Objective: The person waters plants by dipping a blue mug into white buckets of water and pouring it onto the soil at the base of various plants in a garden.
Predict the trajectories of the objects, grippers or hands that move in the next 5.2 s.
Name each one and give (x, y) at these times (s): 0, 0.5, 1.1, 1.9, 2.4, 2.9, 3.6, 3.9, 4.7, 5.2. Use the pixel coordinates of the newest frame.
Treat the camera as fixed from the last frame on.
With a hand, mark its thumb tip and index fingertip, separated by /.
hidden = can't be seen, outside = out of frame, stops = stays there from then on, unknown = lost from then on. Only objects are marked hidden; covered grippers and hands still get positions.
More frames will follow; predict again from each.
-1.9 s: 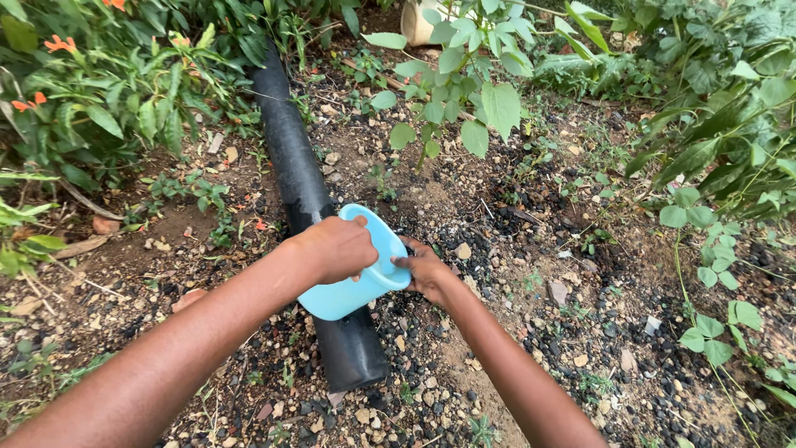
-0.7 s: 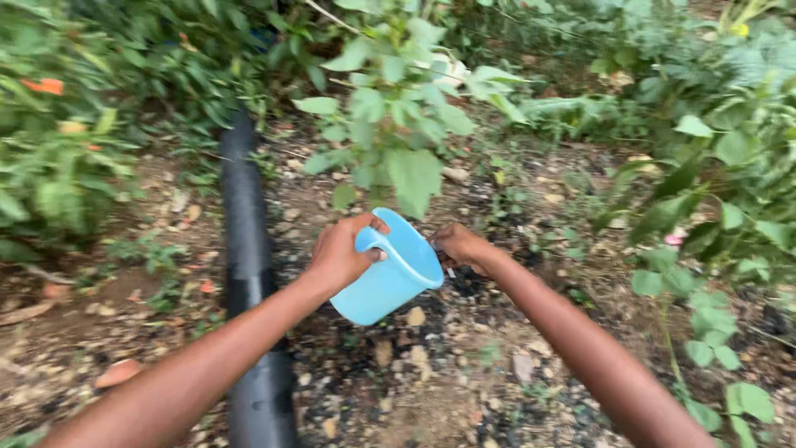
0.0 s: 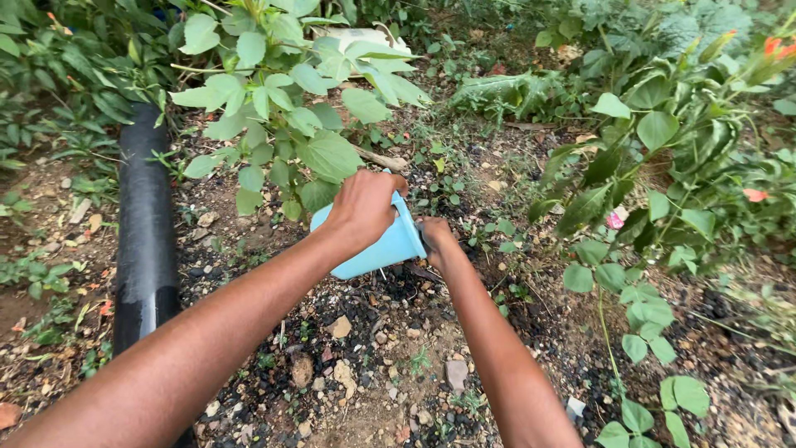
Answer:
light blue plastic mug: (377, 239) (408, 237) (492, 256) (522, 289) (488, 290) (498, 322) (469, 262) (462, 231) (465, 189) (423, 169)
left hand: (386, 210)/(403, 193) (406, 213)/(418, 191) (494, 242)/(508, 219) (542, 275)/(561, 262) (488, 273)/(499, 249) (515, 303)/(525, 282) (473, 223)/(492, 200) (466, 191)/(489, 173) (491, 166)/(500, 163) (418, 149)/(432, 133)
right hand: (415, 223)/(408, 224) (446, 225)/(436, 222) (521, 250)/(513, 246) (540, 276)/(531, 271) (559, 278)/(550, 274) (541, 295)/(532, 293) (516, 246)/(510, 243) (535, 225)/(523, 223) (500, 227)/(494, 221) (491, 218)/(484, 213)

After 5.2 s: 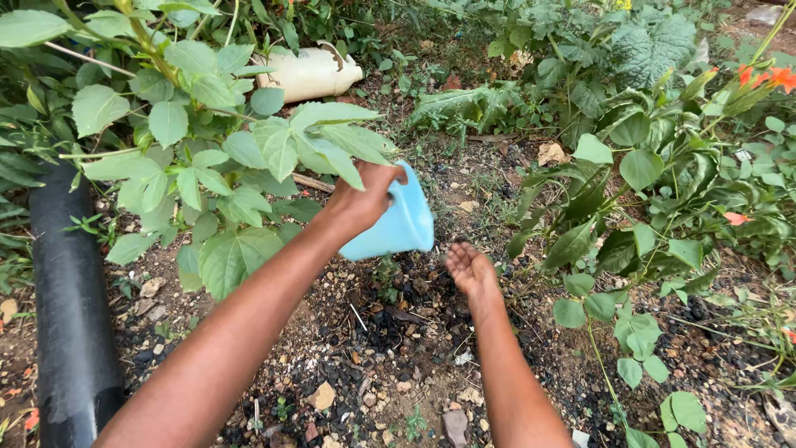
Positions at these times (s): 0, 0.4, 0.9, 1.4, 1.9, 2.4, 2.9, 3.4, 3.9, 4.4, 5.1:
light blue plastic mug: (394, 220) (387, 221) (374, 231) (407, 261) (378, 229) (400, 237) (424, 255) (455, 260) (410, 233) (433, 258) (490, 316)
left hand: (386, 199)/(400, 180) (407, 197)/(416, 192) (364, 208)/(377, 189) (431, 236)/(440, 232) (367, 209)/(377, 187) (388, 213)/(398, 189) (422, 233)/(419, 201) (476, 244)/(492, 227) (413, 218)/(418, 196) (431, 236)/(424, 193) (410, 232)/(416, 227)
right hand: (468, 247)/(460, 243) (425, 231)/(418, 223) (443, 228)/(435, 219) (448, 261)/(435, 255) (434, 221)/(434, 207) (445, 233)/(434, 234) (471, 240)/(464, 239) (484, 254)/(477, 250) (472, 222)/(462, 222) (446, 248)/(438, 221) (493, 313)/(475, 320)

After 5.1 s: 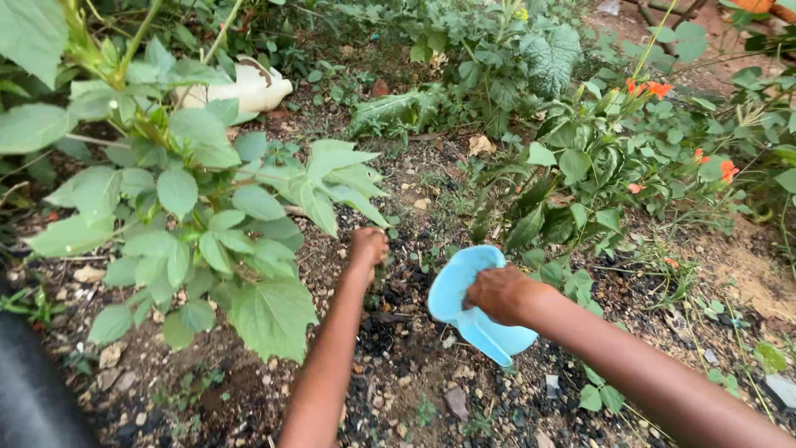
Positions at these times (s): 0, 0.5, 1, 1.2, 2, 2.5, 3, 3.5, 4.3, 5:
light blue plastic mug: (480, 302) (452, 199) (449, 231) (467, 254) (441, 258) (416, 197) (473, 193) (450, 89) hidden hidden
left hand: (381, 240)/(385, 234) (388, 207)/(393, 208) (378, 215)/(376, 208) (391, 222)/(386, 219) (369, 229)/(367, 228) (378, 224)/(376, 226) (481, 254)/(442, 245) (482, 233)/(456, 192) unknown
right hand: (483, 300)/(467, 308) (414, 245)/(415, 233) (430, 253)/(434, 249) (452, 261)/(447, 263) (457, 254)/(433, 247) (440, 233)/(416, 219) (508, 251)/(479, 219) (545, 191)/(482, 140) unknown

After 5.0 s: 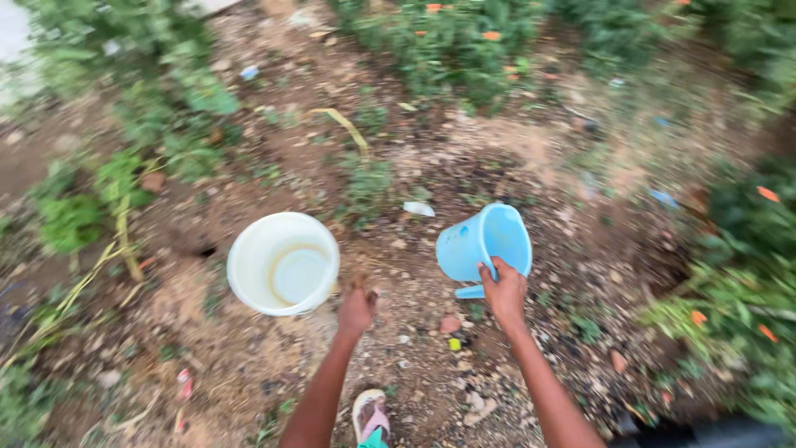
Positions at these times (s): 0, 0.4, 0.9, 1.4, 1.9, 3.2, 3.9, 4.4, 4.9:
light blue plastic mug: (484, 246) (356, 231) (289, 252) (298, 278) (300, 273) (261, 226) (238, 244) (235, 268) (229, 271)
left hand: (375, 291)/(365, 273) (292, 307)/(283, 302) (294, 310)/(287, 299) (298, 294)/(297, 303) (297, 295)/(295, 297) (265, 272)/(261, 274) (251, 269)/(226, 264) (218, 302)/(187, 289) (209, 309)/(196, 302)
right hand: (480, 264)/(485, 264) (357, 250)/(360, 246) (296, 266)/(298, 263) (307, 270)/(313, 265) (308, 266)/(312, 265) (279, 248)/(272, 247) (259, 271)/(248, 268) (244, 238)/(236, 216) (255, 252)/(250, 245)

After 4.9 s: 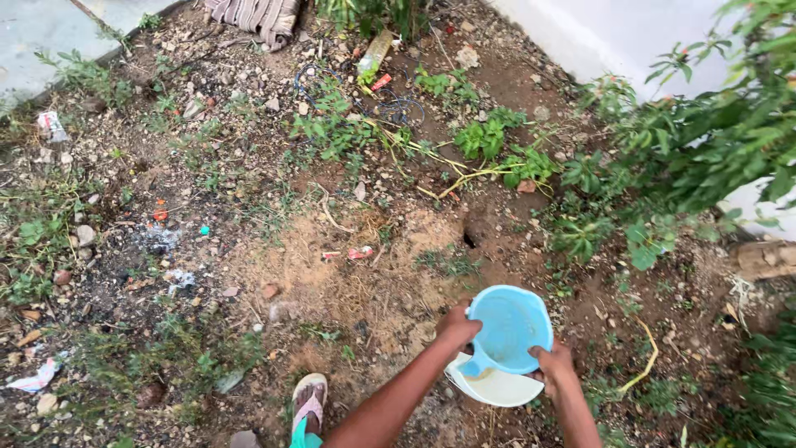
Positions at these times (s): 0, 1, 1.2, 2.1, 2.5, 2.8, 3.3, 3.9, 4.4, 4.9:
light blue plastic mug: (507, 331) (366, 220) (353, 209) (348, 209) (373, 213) (396, 219) (446, 218) (502, 286) (604, 419) outside
left hand: (477, 328)/(476, 306) (332, 225)/(329, 212) (313, 212)/(314, 201) (316, 208)/(313, 209) (343, 209)/(344, 210) (366, 215)/(364, 211) (415, 207)/(416, 208) (478, 271)/(473, 280) (589, 399)/(577, 388) outside
right hand: (528, 349)/(530, 337) (392, 242)/(397, 236) (381, 231)/(387, 223) (371, 228)/(377, 221) (395, 236)/(402, 230) (415, 242)/(420, 236) (463, 245)/(470, 240) (515, 315)/(522, 309) outside/(613, 445) outside

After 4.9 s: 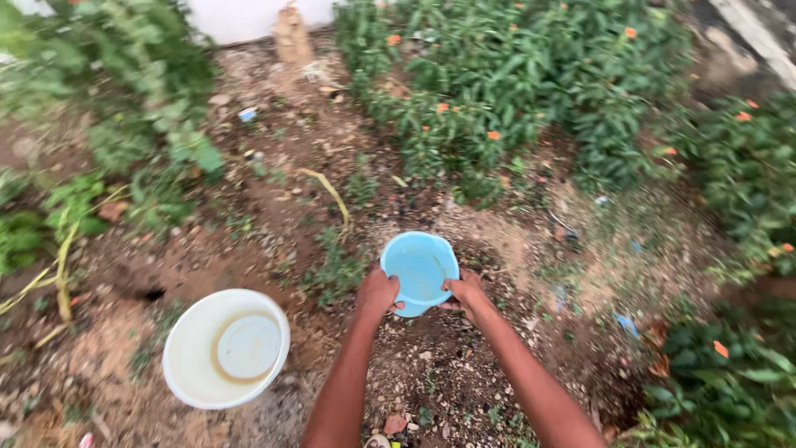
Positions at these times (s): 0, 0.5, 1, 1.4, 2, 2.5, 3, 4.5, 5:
light blue plastic mug: (418, 271) (432, 211) (435, 151) (384, 145) (287, 111) (363, 81) (361, 43) (326, 70) (331, 45)
left hand: (392, 279)/(382, 279) (410, 206)/(405, 208) (411, 147)/(407, 144) (359, 143)/(356, 147) (266, 113)/(269, 125) (352, 91)/(347, 96) (348, 37)/(343, 41) (315, 69)/(310, 67) (320, 37)/(319, 37)
right hand: (444, 286)/(445, 276) (455, 229)/(458, 222) (453, 171)/(458, 165) (406, 159)/(412, 154) (314, 117)/(315, 114) (384, 79)/(382, 77) (383, 59)/(383, 61) (370, 13)/(373, 13) (369, 35)/(366, 35)

